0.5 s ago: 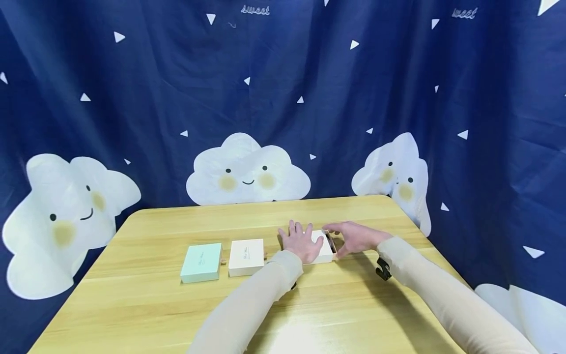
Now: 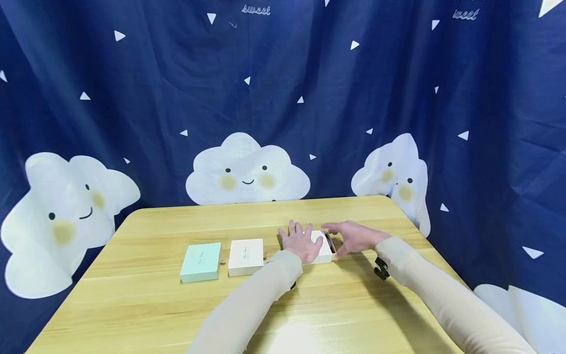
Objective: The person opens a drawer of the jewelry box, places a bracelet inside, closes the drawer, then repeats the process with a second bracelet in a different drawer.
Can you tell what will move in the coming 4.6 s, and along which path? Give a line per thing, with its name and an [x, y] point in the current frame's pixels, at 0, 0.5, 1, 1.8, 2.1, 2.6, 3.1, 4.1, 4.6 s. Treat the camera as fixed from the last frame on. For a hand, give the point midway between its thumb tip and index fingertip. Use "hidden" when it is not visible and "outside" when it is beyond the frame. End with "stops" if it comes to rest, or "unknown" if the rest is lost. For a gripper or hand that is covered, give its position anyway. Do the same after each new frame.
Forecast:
white jewelry box with sliding drawer: [318, 247] [317, 247] [316, 247] [315, 248] [315, 249] [314, 248] [315, 248] [311, 248] [300, 248]
left hand: [315, 230] [315, 230] [315, 231] [314, 233] [315, 232] [313, 241] [311, 248] [307, 247] [296, 246]
right hand: [327, 244] [323, 242] [323, 242] [325, 242] [324, 243] [322, 245] [319, 246] [316, 245] [305, 245]

